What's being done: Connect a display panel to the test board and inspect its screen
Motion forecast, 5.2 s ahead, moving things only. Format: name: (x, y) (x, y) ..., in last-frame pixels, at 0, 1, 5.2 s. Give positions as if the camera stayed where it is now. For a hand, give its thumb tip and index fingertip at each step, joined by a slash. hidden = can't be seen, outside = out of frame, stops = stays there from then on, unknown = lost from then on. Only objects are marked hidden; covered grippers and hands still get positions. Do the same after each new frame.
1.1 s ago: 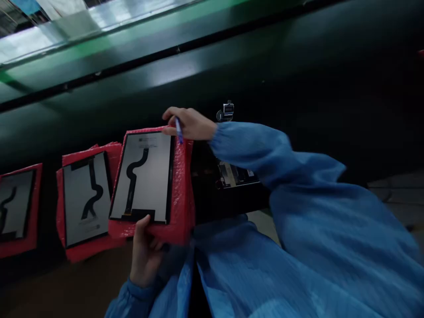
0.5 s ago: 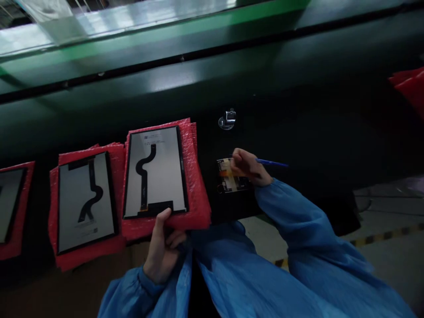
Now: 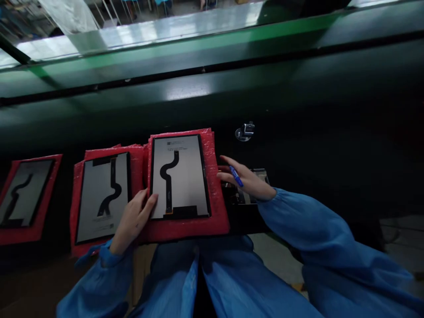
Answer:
blue pen: (236, 177) (229, 173) (357, 190)
display panel on red bubble sleeve: (179, 177) (183, 173) (364, 154)
bundle of panels in red sleeves: (220, 203) (189, 200) (383, 181)
stack of red-sleeved panels: hidden (169, 175) (188, 197)
left hand: (154, 191)/(153, 191) (182, 199)/(174, 185) (161, 194)/(149, 183)
right hand: (214, 173)/(215, 155) (208, 173)/(218, 171) (326, 159)/(313, 145)

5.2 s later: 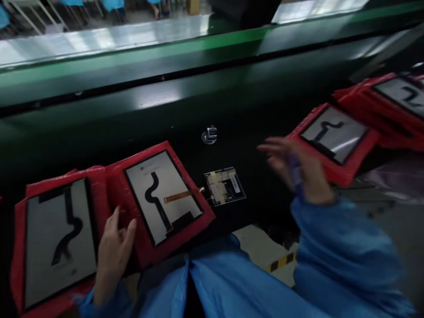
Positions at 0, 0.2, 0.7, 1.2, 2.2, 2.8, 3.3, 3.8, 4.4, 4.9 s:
blue pen: (296, 177) (207, 193) (175, 203) (202, 201) (189, 186) (236, 203) (221, 182) (219, 209) (200, 211) (224, 222)
display panel on red bubble sleeve: (163, 196) (163, 196) (154, 201) (151, 202) (160, 192) (158, 194) (158, 193) (158, 193) (158, 193) (172, 204)
stack of red-sleeved panels: (166, 212) (166, 212) (157, 215) (156, 216) (161, 204) (158, 205) (156, 202) (154, 199) stops
test board with orange ribbon cable: (225, 186) (225, 186) (225, 186) (224, 187) (223, 190) (226, 188) (238, 175) stops
left hand: (131, 217)/(118, 207) (130, 215)/(121, 201) (106, 220)/(110, 207) (120, 228)/(111, 222) (136, 208)/(128, 195) (135, 203)/(125, 194) unknown
right hand: (270, 154)/(261, 142) (192, 186)/(189, 162) (165, 194)/(164, 170) (189, 192)/(185, 186) (171, 187)/(184, 161) (217, 203)/(215, 173) (213, 185)/(206, 167) (200, 187)/(198, 182) (184, 200)/(191, 195) (202, 210)/(212, 211)

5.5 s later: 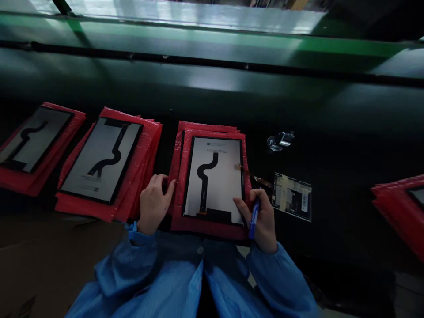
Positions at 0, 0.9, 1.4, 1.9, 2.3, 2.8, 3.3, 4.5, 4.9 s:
blue pen: (254, 219) (254, 205) outside (390, 246) (237, 212) (234, 205) (271, 185) (258, 176) (258, 178)
display panel on red bubble sleeve: (214, 178) (213, 175) outside outside outside outside outside hidden hidden
left hand: (172, 179)/(169, 180) (173, 180)/(172, 182) (174, 179)/(171, 181) (176, 178)/(173, 181) (175, 177)/(174, 182) (176, 177)/(175, 182) (205, 149)/(204, 150) (232, 160)/(230, 164) (232, 161)/(231, 165)
right hand: (235, 196)/(250, 202) (239, 185)/(249, 189) outside unknown

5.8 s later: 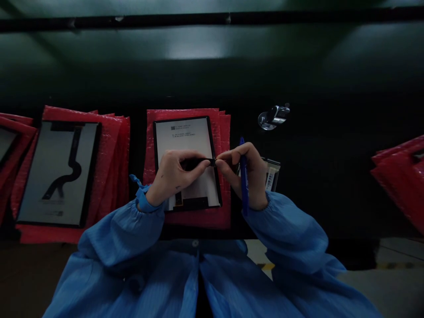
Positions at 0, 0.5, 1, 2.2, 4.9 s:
blue pen: (244, 177) (246, 178) (246, 178) (245, 178) (283, 178)
test board with orange ribbon cable: (270, 175) (270, 175) (270, 175) (270, 175) (258, 174)
left hand: (212, 161)/(211, 164) (213, 164)/(212, 166) (216, 169)/(215, 171) (211, 162)/(210, 162) unknown
right hand: (215, 160)/(233, 164) (213, 165)/(232, 163) (219, 167)/(234, 167) (217, 163)/(233, 168) (274, 163)/(267, 160)

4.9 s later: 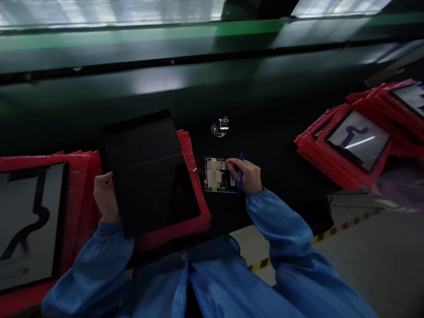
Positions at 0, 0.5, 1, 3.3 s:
blue pen: (240, 173) (202, 163) (209, 168) (218, 131)
display panel with black flex cable: hidden (160, 177) (164, 177) (185, 193)
right hand: (230, 163)/(225, 162) (179, 154)/(178, 128) (184, 158)/(186, 134) (170, 113)/(176, 117)

